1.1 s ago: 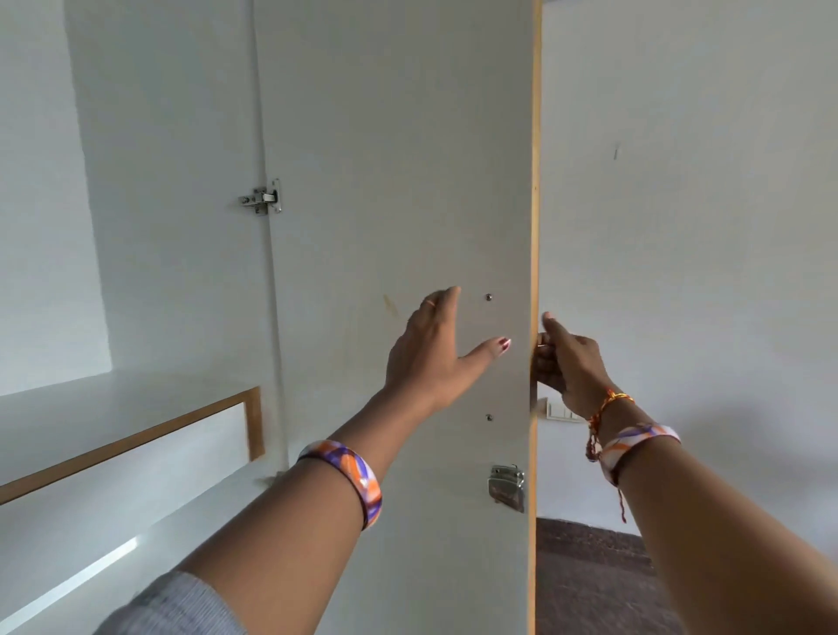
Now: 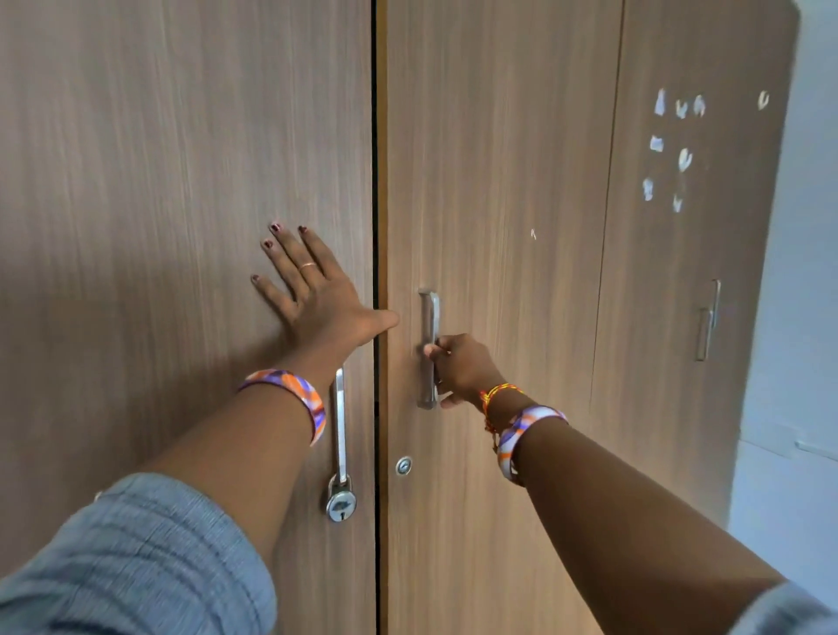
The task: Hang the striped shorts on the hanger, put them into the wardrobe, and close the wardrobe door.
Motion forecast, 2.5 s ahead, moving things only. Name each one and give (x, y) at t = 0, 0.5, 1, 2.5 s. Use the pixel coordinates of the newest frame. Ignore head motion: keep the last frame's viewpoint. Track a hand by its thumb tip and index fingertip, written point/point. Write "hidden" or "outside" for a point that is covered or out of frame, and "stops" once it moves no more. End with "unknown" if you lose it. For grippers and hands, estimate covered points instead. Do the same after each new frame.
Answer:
left hand: (396, 315)/(303, 227) (370, 310)/(298, 230) (364, 310)/(297, 232) unknown
right hand: (425, 345)/(426, 360) (396, 337)/(402, 352) (397, 339)/(402, 352) unknown

